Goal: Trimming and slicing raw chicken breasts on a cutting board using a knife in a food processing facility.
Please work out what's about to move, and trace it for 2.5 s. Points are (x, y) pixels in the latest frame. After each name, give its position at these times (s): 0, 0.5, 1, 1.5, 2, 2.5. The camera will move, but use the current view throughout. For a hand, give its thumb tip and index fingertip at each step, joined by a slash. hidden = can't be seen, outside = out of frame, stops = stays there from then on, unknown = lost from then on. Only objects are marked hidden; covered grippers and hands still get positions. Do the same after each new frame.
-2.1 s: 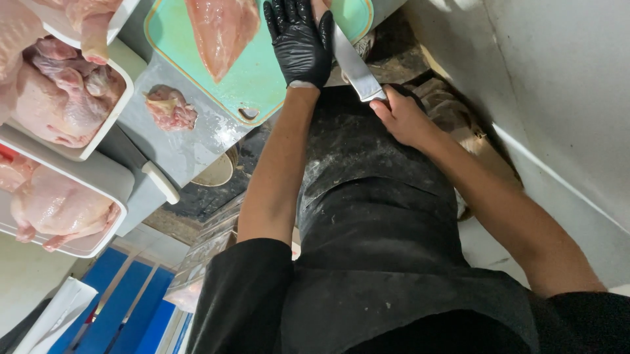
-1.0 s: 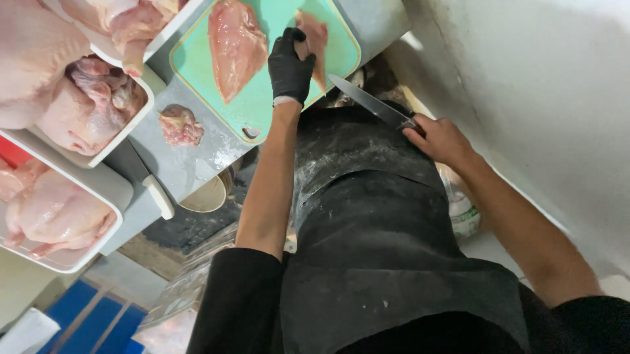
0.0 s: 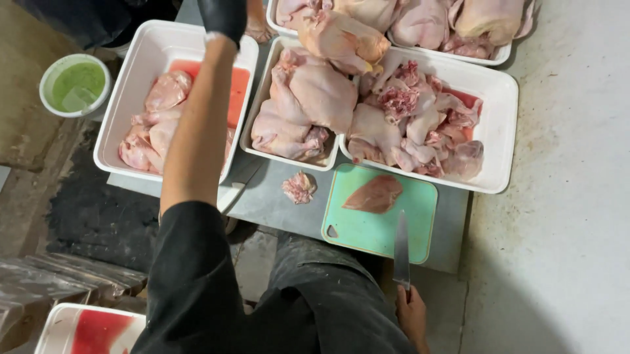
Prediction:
large chef's knife: (402, 258) (407, 281) (429, 262) (414, 269) (411, 259) (401, 275)
left hand: (249, 17)/(241, 6) (324, 148)/(328, 139) (390, 199)/(404, 189) (390, 198)/(400, 183) (389, 205)/(387, 192) unknown
right hand: (400, 285)/(396, 297) (397, 308)/(396, 321) (414, 298)/(410, 296) (409, 301)/(402, 302) (397, 286)/(391, 282) (388, 291)/(379, 291)

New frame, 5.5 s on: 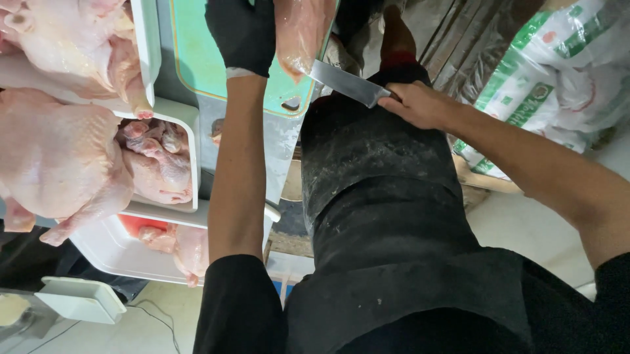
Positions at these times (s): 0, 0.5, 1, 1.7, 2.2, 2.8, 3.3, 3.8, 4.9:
large chef's knife: (346, 85) (363, 87) (292, 42) (512, 334) (408, 29) outside outside outside (329, 15)
large chicken breast: (301, 31) outside stops
thin chicken slice: hidden (279, 7) (230, 72) (212, 65) stops
left hand: outside outside (208, 85)/(209, 78) (291, 102)/(277, 88) (299, 105)/(290, 92) (314, 63)/(292, 35) outside outside outside
right hand: (380, 102)/(388, 106) (401, 98)/(420, 97) (329, 65)/(353, 73) outside/(425, 318) (325, 309)/(331, 224) (411, 11)/(410, 35) (379, 3)/(393, 36) outside (345, 36)/(370, 46)

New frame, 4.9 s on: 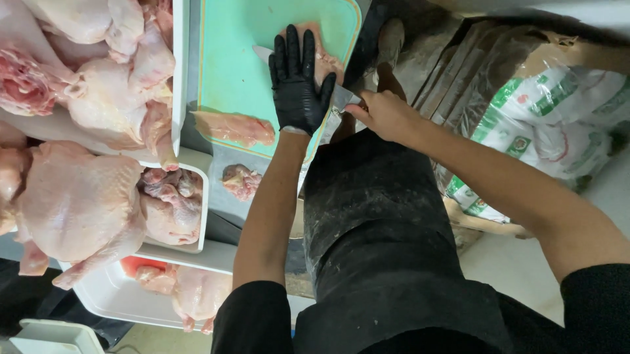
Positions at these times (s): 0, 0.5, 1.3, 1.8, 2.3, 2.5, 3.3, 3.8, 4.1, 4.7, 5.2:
large chef's knife: (333, 92) (341, 124) (350, 128) (292, 90) (345, 159) (345, 149) (339, 55) (337, 79) (345, 91) (332, 97) (340, 129)
thin chicken slice: hidden hidden (256, 78) (261, 88) (237, 126) (232, 126) stops
left hand: (332, 71)/(309, 33) (342, 74)/(304, 34) (232, 75)/(238, 77) (228, 87)/(234, 84) (204, 146)/(186, 149) (224, 153)/(210, 143) (329, 69)/(303, 33) (330, 73)/(308, 36) (333, 72)/(308, 36) (341, 78)/(305, 37) (341, 80)/(305, 45)
right hand: (347, 109)/(368, 117) (362, 144)/(373, 152) (386, 145)/(400, 148) (319, 114)/(341, 123) (367, 183)/(383, 169) (372, 172)/(385, 165) (360, 88)/(371, 100) (356, 104)/(369, 116) (366, 112)/(385, 120) (342, 113)/(360, 120) (359, 148)/(373, 153)

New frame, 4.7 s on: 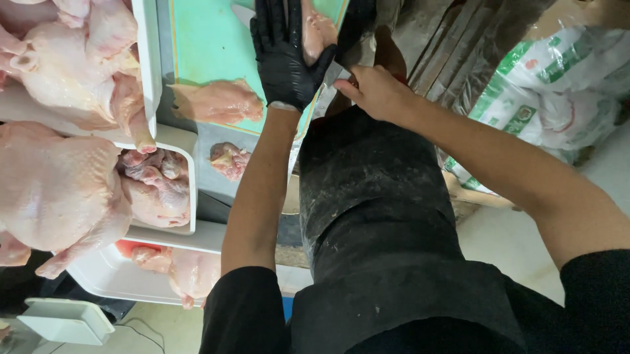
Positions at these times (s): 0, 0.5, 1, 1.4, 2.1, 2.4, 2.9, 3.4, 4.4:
large chef's knife: (325, 67) (335, 103) (352, 126) (349, 88) (285, 82) (340, 128) (339, 112) (392, 57) (347, 62)
large chicken breast: (309, 31) (309, 31) (309, 31) (309, 31) (309, 31) (309, 31) (309, 31) (316, 52) (307, 30)
thin chicken slice: hidden hidden (281, 19) (250, 50) (252, 73) (237, 93) (217, 94) stops
left hand: (335, 45)/outside (334, 47)/(293, 6) (273, 3)/outside (239, 20)/(235, 25) (215, 54)/(216, 68) (196, 92)/(197, 89) (261, 112)/(243, 102) (312, 25)/(292, 15) (301, 72)/(276, 36)
right hand: (336, 85)/(356, 93) (355, 124)/(371, 128) (380, 144)/(392, 143) (379, 115)/(393, 117) (311, 108)/(324, 96) (363, 155)/(381, 149) (369, 137)/(384, 143) (397, 97)/(397, 100) (372, 100)/(389, 110)

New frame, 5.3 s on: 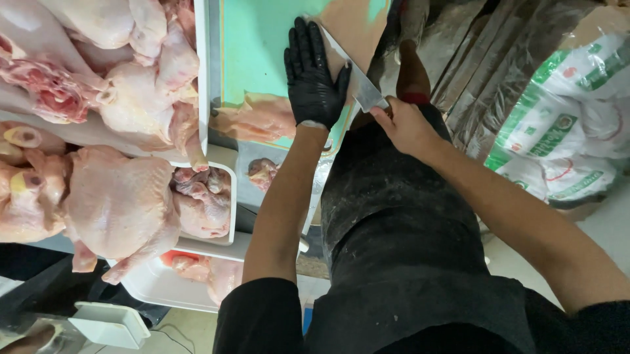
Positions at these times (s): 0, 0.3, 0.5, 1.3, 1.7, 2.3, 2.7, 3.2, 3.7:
large chef's knife: (358, 81) (357, 84) (362, 99) (363, 130) (375, 136) (354, 127) (347, 100) outside outside
large chicken breast: (346, 37) (346, 37) (346, 37) (346, 37) (346, 37) (346, 37) (346, 37) (337, 49) (353, 15)
thin chicken slice: hidden hidden hidden (327, 65) (287, 49) (278, 68) (276, 81) (264, 115) (264, 115)
left hand: (347, 61)/(312, 26) (352, 64)/(315, 29) (353, 65)/(317, 32) (335, 77)/(304, 53) (291, 71)/(273, 58) (265, 74)/(259, 72) (264, 84)/(256, 83) (351, 82)/(335, 71) (357, 22)/(331, 17)
right hand: (371, 109)/(385, 120) (358, 99)/(375, 112) (361, 112)/(372, 121) (373, 149)/(390, 152) (399, 168)/(417, 173) (381, 159)/(402, 162) (379, 132)/(404, 131) (433, 23)/(468, 16) outside

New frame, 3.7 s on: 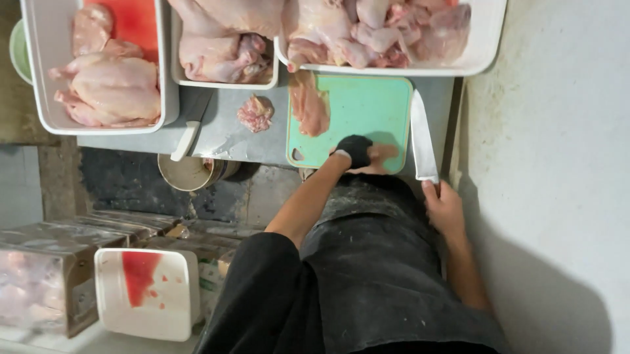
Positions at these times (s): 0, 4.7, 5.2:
plump chicken breast: (92, 29) (123, 30) (150, 29)
left hand: (372, 160)/(370, 144) (120, 43)/(114, 30) (149, 33)/(139, 11)

